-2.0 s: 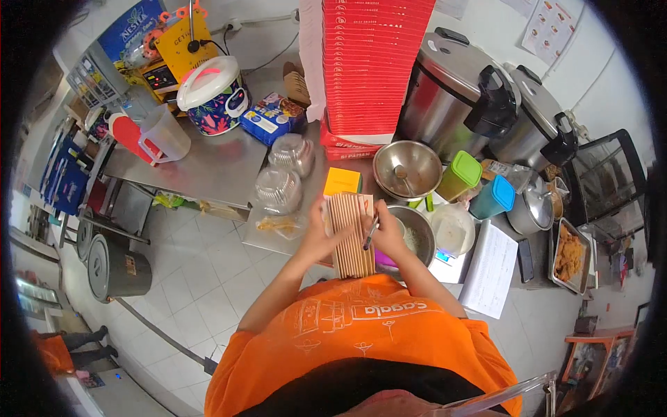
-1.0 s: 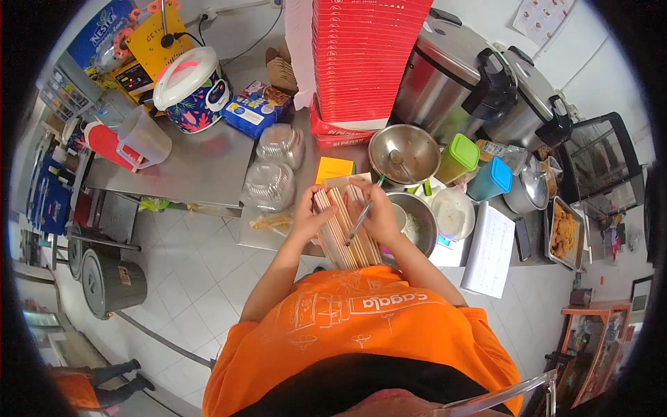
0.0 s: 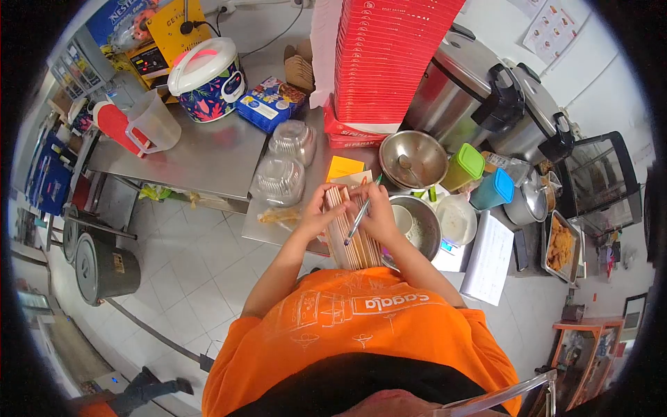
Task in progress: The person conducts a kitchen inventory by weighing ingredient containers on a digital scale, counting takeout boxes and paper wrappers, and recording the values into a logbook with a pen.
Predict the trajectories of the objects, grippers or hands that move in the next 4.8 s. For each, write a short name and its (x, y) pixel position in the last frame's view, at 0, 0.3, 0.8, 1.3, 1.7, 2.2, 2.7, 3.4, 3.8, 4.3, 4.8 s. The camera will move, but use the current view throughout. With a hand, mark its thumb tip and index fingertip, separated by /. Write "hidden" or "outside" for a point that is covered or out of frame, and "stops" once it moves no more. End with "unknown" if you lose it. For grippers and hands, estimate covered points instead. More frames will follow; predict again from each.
stack of flat white and orange cartons: (352, 224) (353, 224) (352, 224) (350, 225) (348, 224) (303, 214) (215, 162) (253, 154) stops
pen with green tip: (363, 211) (361, 210) (356, 205) (353, 207) (365, 213) (382, 221) (448, 282) (504, 293) (497, 284) (497, 283) (497, 290)
left hand: (344, 207)/(339, 187) (344, 207)/(340, 185) (343, 210)/(340, 185) (339, 218)/(336, 185) (344, 223)/(326, 184) (276, 216)/(272, 200) (203, 163)/(209, 166) (464, 213)/(477, 208) (479, 290)/(484, 271) (482, 287)/(484, 267) (482, 289)/(485, 274)
right hand: (349, 206)/(355, 194) (348, 205)/(357, 194) (345, 202)/(360, 194) (336, 209)/(354, 194) (349, 227)/(362, 192) (373, 207)/(385, 197) (447, 259)/(443, 265) (501, 279)/(498, 277) (492, 270)/(494, 268) (490, 271)/(494, 269) (490, 277)/(493, 277)

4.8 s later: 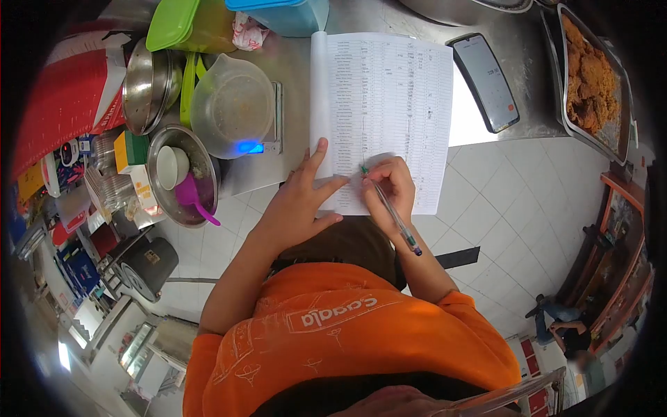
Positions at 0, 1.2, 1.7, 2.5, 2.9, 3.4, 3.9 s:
pen with green tip: (392, 211) (380, 211) (381, 210) (417, 216) (428, 215) (429, 215) (438, 212)
right hand: (368, 180)/(375, 179) (355, 180)/(368, 181) (359, 177)/(369, 181) (406, 178)/(415, 189) (417, 178)/(424, 189) (418, 178)/(426, 186) (424, 177)/(432, 185)

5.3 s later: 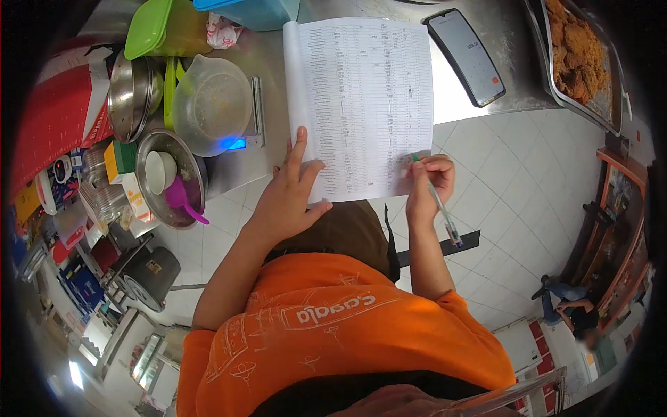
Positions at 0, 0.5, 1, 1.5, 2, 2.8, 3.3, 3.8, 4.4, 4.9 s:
pen with green tip: (437, 201) (388, 224) (428, 218) (319, 239) (180, 294) (187, 298) (112, 289) (66, 329) (77, 356) (71, 366)
stack of flat blue printed cartons: hidden hidden hidden (33, 257) (63, 176) (74, 149) (55, 229) (84, 316) (88, 327) (88, 329)
left hand: (326, 203)/(319, 167) (324, 204)/(320, 166) (310, 214)/(310, 169) (127, 290)/(111, 270) (67, 190)/(80, 181) (78, 150)/(79, 152) (68, 242)/(65, 231) (92, 273)/(87, 250) (88, 270)/(83, 244) (79, 259)/(73, 230)
right hand: (416, 163)/(427, 170) (357, 195)/(368, 198) (407, 176)/(415, 177) (282, 189)/(285, 190) (155, 254)/(154, 256) (169, 264)/(171, 266) (92, 263)/(94, 251) (64, 322)/(52, 310) (70, 340)/(61, 348) (74, 358)/(60, 357)

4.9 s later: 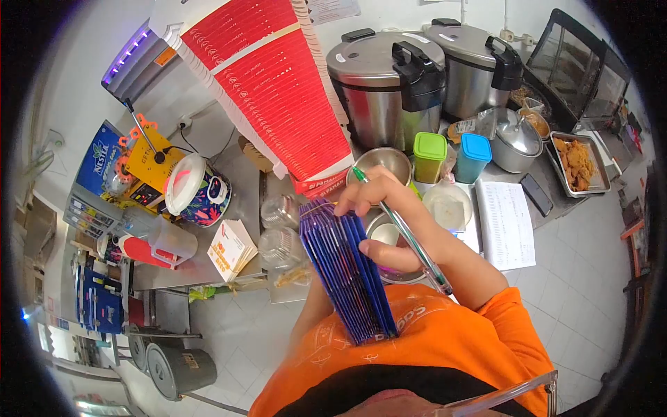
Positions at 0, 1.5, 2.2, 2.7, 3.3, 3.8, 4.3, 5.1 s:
pen with green tip: (402, 229) (398, 224) (383, 224) (425, 261) (525, 285) (528, 276) (521, 255) (517, 251)
stack of flat blue printed cartons: (347, 271) (349, 271) (302, 256) (233, 250) (222, 234) (223, 242) stops
left hand: (333, 232)/(349, 208) (330, 227)/(343, 204) (261, 274)/(266, 253) (214, 257)/(215, 259) (259, 225)/(245, 217) (492, 249)/(481, 234) (495, 245)/(479, 237) (491, 248)/(477, 238)
right hand: (372, 247)/(361, 214) (366, 246)/(359, 213) (350, 228)/(355, 205) (399, 249)/(405, 238) (522, 262)/(515, 264) (514, 266)/(516, 262) (510, 246)/(512, 242) (505, 240)/(509, 239)

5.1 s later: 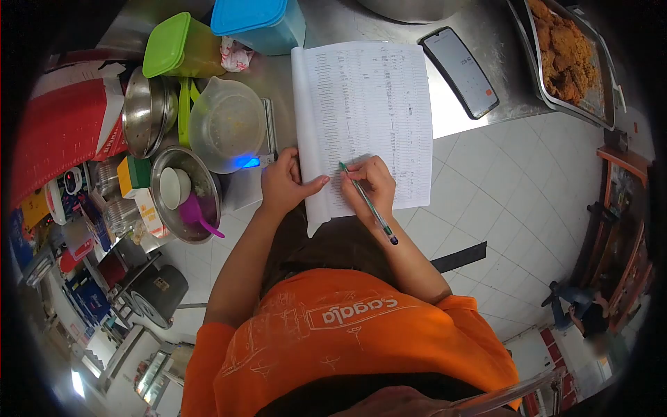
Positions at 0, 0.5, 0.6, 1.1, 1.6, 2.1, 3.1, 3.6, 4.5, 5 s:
pen with green tip: (369, 203) (385, 204) (391, 204) (419, 203) (433, 198) (433, 197) (476, 214) (249, 231) (180, 299) (134, 284)
stack of brown kraft paper containers: (59, 161) (59, 161) (59, 161) (59, 161) (59, 161) (59, 161) (59, 161) (59, 161) (71, 133) (36, 247)
left hand: (325, 179)/(302, 157) (324, 178)/(303, 157) (321, 178)/(301, 157) (319, 177)/(302, 155) (319, 176)/(302, 156) (318, 176)/(301, 155) (321, 181)/(294, 153) (137, 288)/(136, 273) (74, 134)/(67, 127) (40, 240)/(39, 240)
right hand: (345, 178)/(353, 176) (365, 175)/(376, 177) (371, 174)/(381, 177) (403, 170)/(412, 175) (415, 166)/(424, 172) (414, 165)/(424, 170) (459, 179)/(464, 183) (212, 183)/(216, 189) (163, 258)/(162, 259) (110, 268)/(125, 237)

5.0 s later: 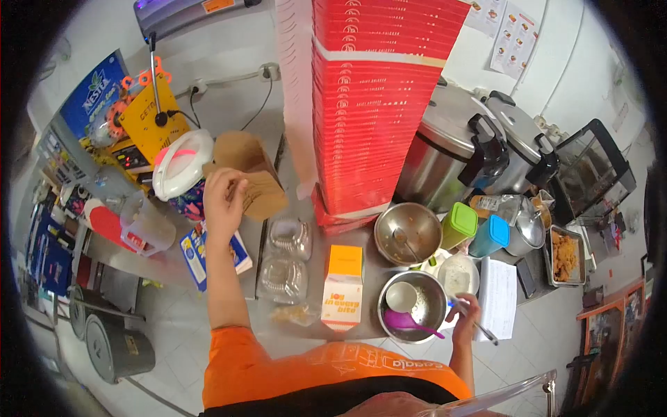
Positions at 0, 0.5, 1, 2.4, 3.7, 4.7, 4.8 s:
pen with green tip: (474, 322) (428, 336) (461, 337) (466, 347) (406, 343) (477, 365) (490, 367)
stack of brown kraft paper containers: (248, 175) (423, 365) (460, 353) (465, 360) (165, 250) (255, 195) (274, 201)
left hand: (244, 181)/(240, 178) (408, 318)/(408, 309) (425, 371)/(407, 329) (420, 371)/(423, 333) (215, 237)/(165, 247) (242, 196)/(213, 209) (250, 199)/(219, 210)
right hand: (476, 303)/(457, 298) (404, 341)/(431, 311) (451, 331)/(454, 324) (449, 338)/(468, 331) (393, 322)/(410, 319) (478, 346)/(480, 350) (495, 348)/(492, 352)

